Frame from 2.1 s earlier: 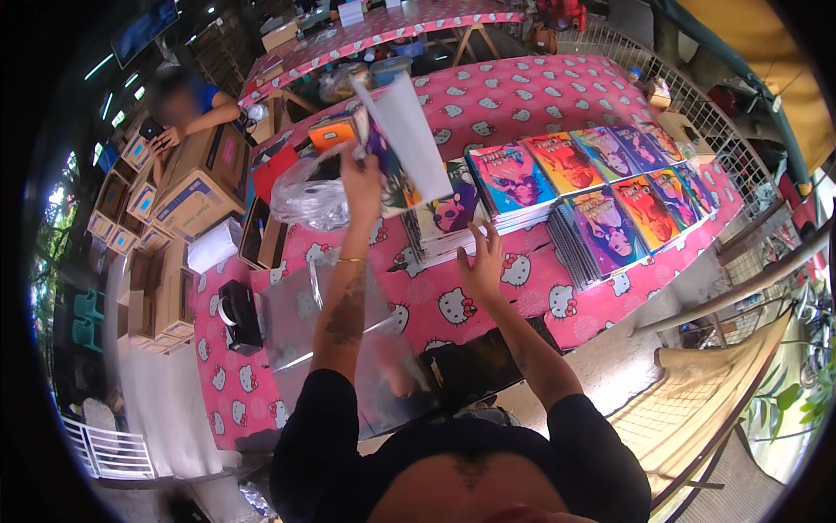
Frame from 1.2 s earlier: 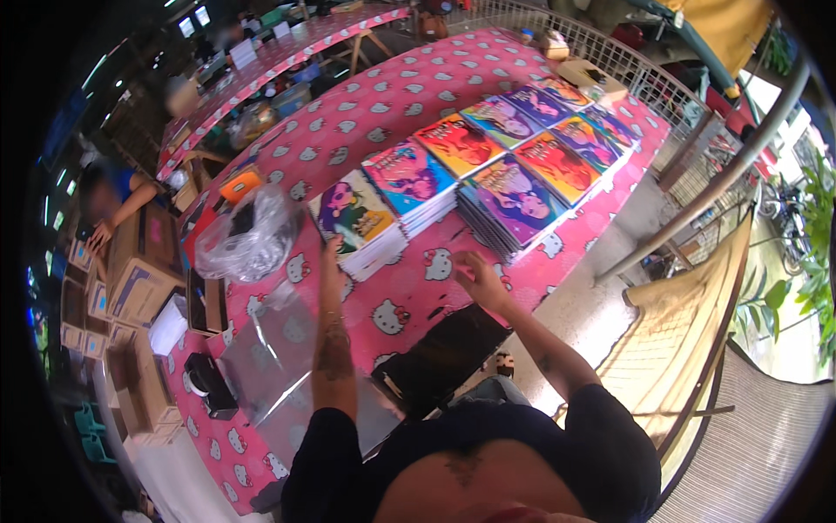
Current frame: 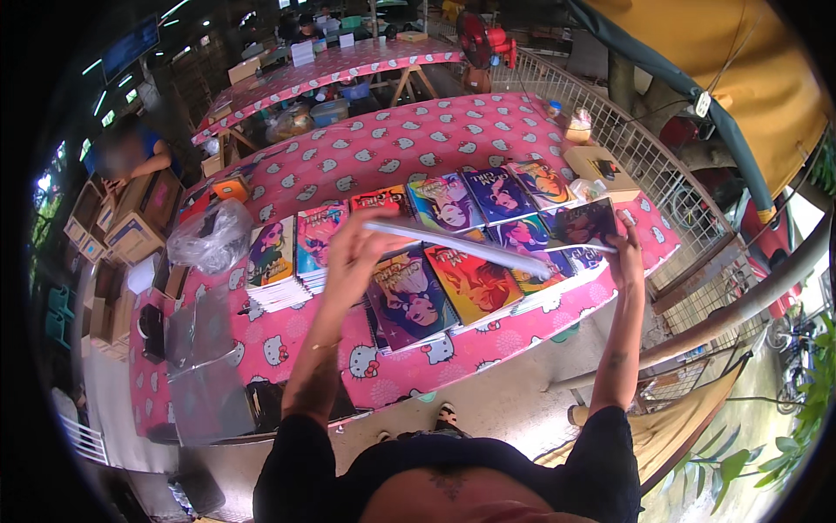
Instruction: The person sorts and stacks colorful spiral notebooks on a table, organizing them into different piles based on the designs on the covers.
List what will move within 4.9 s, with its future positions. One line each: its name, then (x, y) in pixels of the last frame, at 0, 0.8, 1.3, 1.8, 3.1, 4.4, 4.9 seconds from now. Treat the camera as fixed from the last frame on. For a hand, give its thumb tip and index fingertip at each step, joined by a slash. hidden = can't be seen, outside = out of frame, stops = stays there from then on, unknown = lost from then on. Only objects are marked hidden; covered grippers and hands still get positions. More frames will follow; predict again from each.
cream notebook with green-haired girl: (270, 251) (270, 251) (270, 251) (270, 251) (273, 244) (272, 360) (272, 360)
rainbow notebook with purple-haired girl: (451, 245) (281, 370) (281, 370) hidden hidden hidden hidden
teal Glam Girl notebook: (580, 225) (290, 379) (290, 379) hidden hidden hidden hidden
purple notebook with girl in white: (409, 298) (413, 296) (216, 337) (308, 363) (295, 362) hidden hidden
orange Glam Girl notebook: (473, 278) (473, 274) (338, 323) (352, 357) (330, 367) hidden hidden
blue notebook with pink-haired girl: (319, 237) (319, 237) (319, 237) (319, 237) (333, 231) (294, 370) (294, 370)
left hand: (385, 236)/(392, 216) (399, 319)/(382, 304) (178, 314)/(177, 303) (289, 330)/(270, 307) (283, 277)/(280, 260) (327, 269)/(322, 254) (375, 229)/(357, 226)
right hand: (610, 238)/(616, 212) (479, 319)/(470, 277) (363, 375)/(350, 357) (357, 365)/(361, 341) (344, 272)/(335, 247) (444, 206)/(448, 199) (449, 221)/(480, 195)

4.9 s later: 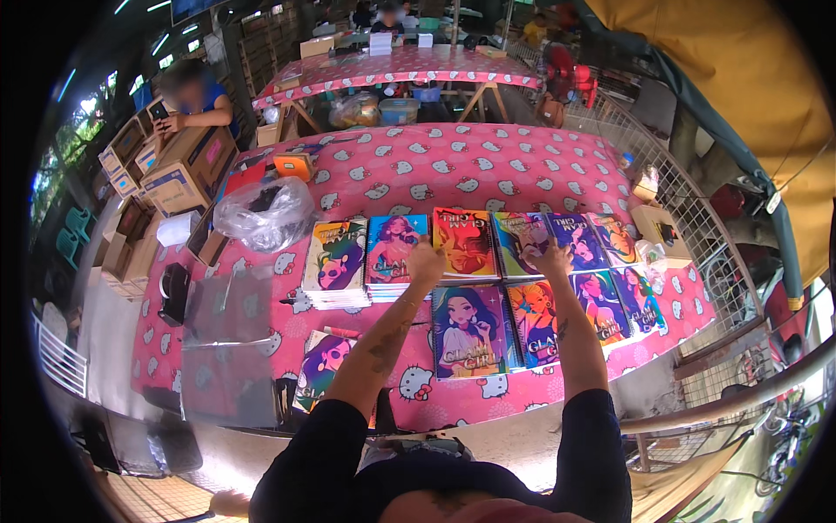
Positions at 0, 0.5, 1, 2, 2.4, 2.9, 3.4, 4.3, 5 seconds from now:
red and yellow Glam Girl notebook: (464, 242) (453, 242) (310, 239) (341, 367) (346, 369) (346, 369) (346, 369) hidden hidden
lime and lilac Glam Girl notebook: (525, 243) (519, 240) (458, 291) (369, 347) (370, 358) (370, 358) (370, 358) hidden hidden
dark violet Glam Girl notebook: (577, 242) (577, 242) (577, 242) (577, 242) (577, 242) (598, 246) (540, 213) (328, 376) (328, 376)
peach notebook with orange girl: (617, 239) (617, 239) (617, 239) (617, 239) (617, 239) (627, 247) (624, 230) (381, 376) hidden
rainbow notebook with purple-haired girl: (602, 306) (602, 306) (602, 306) (602, 306) (602, 306) (602, 306) (602, 306) (602, 306) (436, 281)
teal Glam Girl notebook: (639, 299) (639, 299) (639, 299) (639, 299) (639, 299) (639, 299) (639, 299) (639, 299) (616, 276)
left hand: (446, 250)/(426, 242) (433, 248)/(424, 245) (258, 203)/(255, 185) (325, 356)/(313, 347) (352, 310)/(331, 288) (599, 269)/(577, 257) (491, 203)/(480, 175) (552, 343)/(554, 311) (369, 315)/(382, 292)
right hand: (521, 258)/(552, 238) (520, 254)/(551, 231) (479, 317)/(506, 282) (359, 360)/(378, 335) (457, 323)/(459, 299) (650, 258)/(663, 252) (642, 258)/(653, 230) (578, 318)/(584, 303) (633, 293)/(638, 274)

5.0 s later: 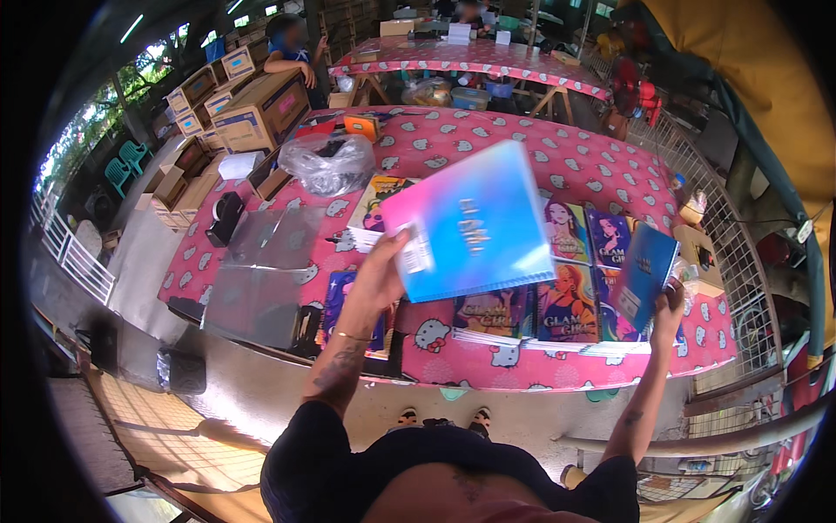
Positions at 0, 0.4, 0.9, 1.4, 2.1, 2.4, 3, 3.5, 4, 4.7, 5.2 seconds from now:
rainbow notebook with purple-haired girl: (470, 222) (313, 244) (348, 309) (348, 309) hidden hidden hidden hidden hidden hidden hidden
teal Glam Girl notebook: (644, 275) (368, 312) (383, 314) (383, 314) hidden hidden hidden hidden hidden hidden hidden
purple notebook with girl in white: (491, 311) (491, 311) (495, 291) (308, 201) (341, 304) (341, 304) hidden hidden hidden hidden hidden
orange Glam Girl notebook: (568, 306) (568, 306) (566, 302) (474, 237) (330, 298) (330, 298) hidden hidden hidden hidden hidden
cream notebook with green-haired girl: (376, 203) (376, 203) (376, 203) (376, 203) (379, 203) (337, 182) (362, 312) (366, 305) (359, 297) (359, 297) hidden
blue notebook with pink-haired girl: (451, 212) (451, 212) (451, 212) (451, 212) (436, 205) (407, 280) (407, 319) hidden hidden hidden hidden
red and yellow Glam Girl notebook: (513, 218) (513, 218) (513, 218) (513, 218) (513, 218) (513, 218) (513, 218) (513, 218) (513, 218) (393, 177) (362, 291)
lime and lilac Glam Girl notebook: (566, 230) (566, 230) (566, 230) (566, 230) (566, 230) (566, 230) (566, 230) (566, 230) (572, 233) (507, 228) (396, 307)
left hand: (405, 234)/(421, 222) (326, 295)/(322, 271) (481, 336)/(492, 306) (282, 255)/(286, 242) (376, 233)/(387, 212) (329, 180)/(334, 168) (344, 283)/(335, 269) (365, 286)/(345, 269) (470, 233)/(459, 205) (357, 194)/(354, 175) (340, 285)/(326, 268)
right hand: (658, 295)/(666, 279) (405, 328)/(384, 317) (534, 298)/(551, 285) (529, 281)/(535, 245) (446, 232)/(450, 217) (441, 273)/(440, 257) (407, 293)/(420, 290) (390, 296)/(421, 284) (541, 229)/(558, 220) (503, 267)/(507, 249) (459, 293)/(453, 274)

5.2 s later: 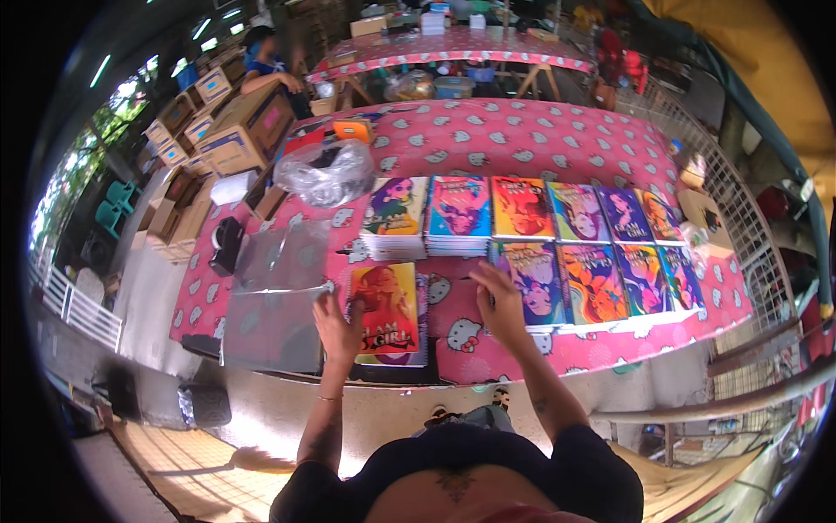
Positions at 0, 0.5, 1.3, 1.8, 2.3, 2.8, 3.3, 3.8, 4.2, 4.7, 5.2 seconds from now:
dark violet Glam Girl notebook: (626, 214) (626, 214) (531, 169) (325, 279) (378, 313) (409, 322) (409, 322) (409, 322) hidden hidden hidden
peach notebook with orange girl: (661, 217) (661, 217) (625, 181) (398, 313) (391, 361) hidden hidden hidden hidden hidden hidden
rainbow notebook with purple-haired girl: (643, 278) (643, 278) (643, 278) (643, 278) (643, 278) (643, 278) (655, 281) (594, 367) (376, 330) (348, 343) (348, 343)
teal Glam Girl notebook: (681, 277) (681, 277) (681, 277) (681, 277) (681, 277) (681, 277) (683, 276) (643, 276) (419, 310) stops
purple notebook with girl in white: (529, 282) (529, 282) (529, 282) (529, 282) (529, 282) (529, 282) (529, 282) (529, 282) (529, 282) (524, 285) (367, 367)
orange Glam Girl notebook: (593, 282) (593, 282) (593, 282) (593, 282) (593, 282) (593, 282) (593, 282) (593, 282) (593, 282) (588, 283) (555, 285)
left hand: (358, 304)/(340, 288) (589, 240)/(579, 220) (486, 197)/(476, 163) (314, 303)/(304, 273) (365, 301)/(349, 291) (513, 306)/(492, 263) (643, 313)/(653, 296) (486, 283)/(479, 262) (397, 271)/(386, 253) (511, 333)/(519, 314) (331, 270)/(340, 266)
right hand: (483, 291)/(475, 273) (601, 233)/(608, 223) (630, 212)/(630, 198) (430, 309)/(408, 306) (406, 297)/(423, 281) (558, 288)/(577, 259) (689, 294)/(705, 284) (650, 304)/(656, 265) (421, 338)/(428, 299) (578, 322)/(581, 301) (567, 304)/(564, 290)

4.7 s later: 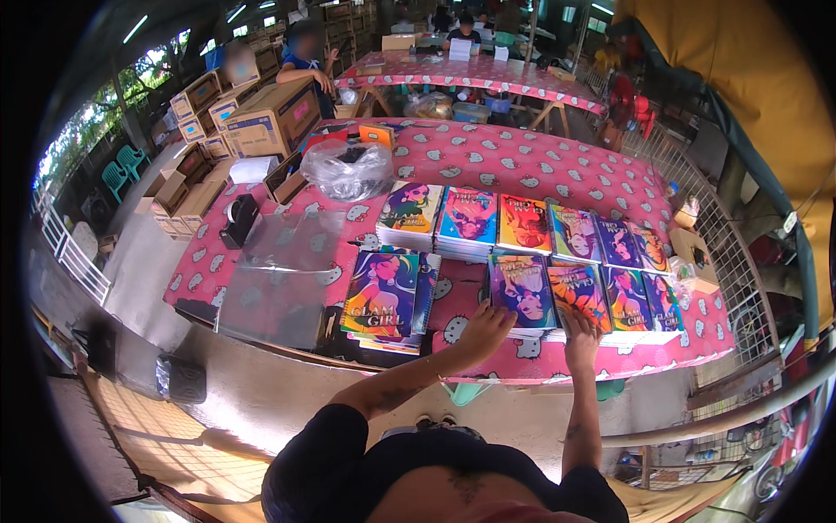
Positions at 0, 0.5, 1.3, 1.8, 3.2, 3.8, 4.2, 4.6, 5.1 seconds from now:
purple notebook with girl in white: (521, 289) (386, 320) (389, 293) (392, 290) hidden hidden hidden hidden hidden
orange Glam Girl notebook: (579, 297) (552, 280) (395, 342) hidden hidden hidden hidden hidden hidden
cream notebook with green-haired girl: (411, 208) (411, 208) (411, 208) (395, 208) (409, 273) (409, 273) hidden hidden hidden
blue notebook with pink-haired girl: (469, 214) (469, 214) (469, 214) (459, 219) (406, 294) hidden hidden hidden hidden
red and yellow Glam Girl notebook: (524, 224) (524, 224) (524, 224) (524, 224) (517, 224) (446, 198) (392, 283) (379, 282) (379, 282)
lime and lilac Glam Girl notebook: (575, 233) (575, 233) (575, 233) (575, 233) (566, 238) (561, 210) (428, 276) (418, 297) (418, 297)
left hand: (505, 333)/(515, 314) (371, 229)/(380, 228) (369, 270)/(355, 263) (373, 213)/(366, 207) (502, 235)/(485, 226) (392, 152)/(396, 129) (424, 249)/(422, 230) (421, 268)/(422, 242) (600, 252)/(592, 236)
right hand: (566, 332)/(571, 312) (562, 295)/(559, 286) (429, 279)/(444, 266) (468, 245)/(464, 235) (559, 256)/(581, 238) (574, 235)/(578, 206) (416, 313)/(427, 282) (484, 308)/(484, 284) (654, 253)/(664, 248)

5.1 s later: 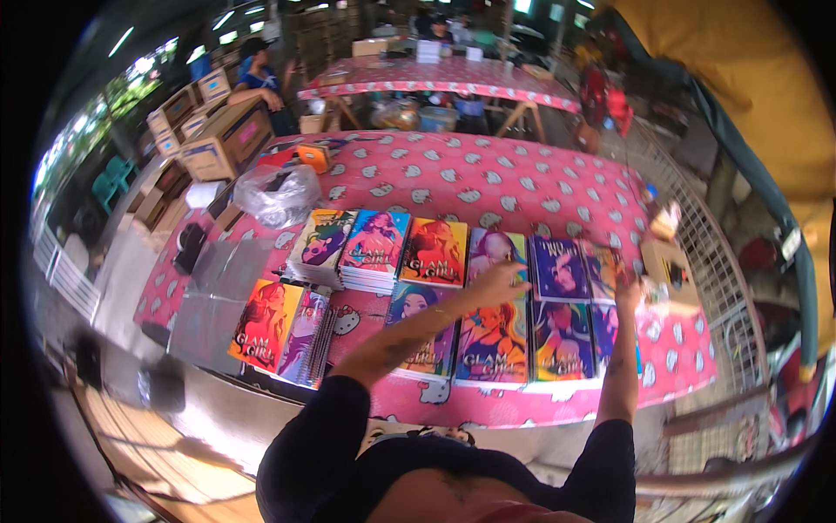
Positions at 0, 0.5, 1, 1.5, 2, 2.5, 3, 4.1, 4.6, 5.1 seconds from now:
dark violet Glam Girl notebook: (559, 268) (558, 255) (320, 264) (274, 320) (271, 322) (271, 322) (271, 322) hidden hidden hidden
peach notebook with orange girl: (604, 273) (619, 261) (473, 268) (307, 335) (302, 334) hidden hidden hidden hidden hidden
rainbow notebook with purple-haired girl: (563, 340) (563, 340) (563, 340) (563, 340) (563, 340) (570, 326) (240, 291) (264, 320) hidden hidden
teal Glam Girl notebook: (609, 337) (609, 337) (609, 337) (609, 337) (609, 337) (619, 340) (488, 262) (301, 332) hidden hidden
purple notebook with girl in white: (421, 327) (421, 327) (421, 327) (421, 327) (421, 327) (421, 327) (421, 327) (410, 339) (230, 267) (300, 328)
orange Glam Girl notebook: (492, 340) (492, 340) (492, 340) (492, 340) (492, 340) (492, 340) (492, 340) (511, 337) (305, 347) (348, 347)
left hand: (527, 286)/(520, 264) (536, 249)/(531, 236) (298, 206)/(305, 174) (312, 302)/(314, 265) (484, 391)/(500, 358) (536, 334)/(539, 328) (212, 325)/(215, 312) (372, 364)/(372, 354) (214, 341)/(218, 325) (293, 245)/(292, 239)
right hand: (613, 276)/(628, 269) (640, 273)/(644, 263) (500, 308)/(510, 266) (318, 345)/(331, 317) (538, 341)/(551, 328) (596, 347)/(604, 338) (504, 303)/(516, 280) (477, 341)/(482, 319) (325, 341)/(302, 337) (368, 277)/(364, 260)

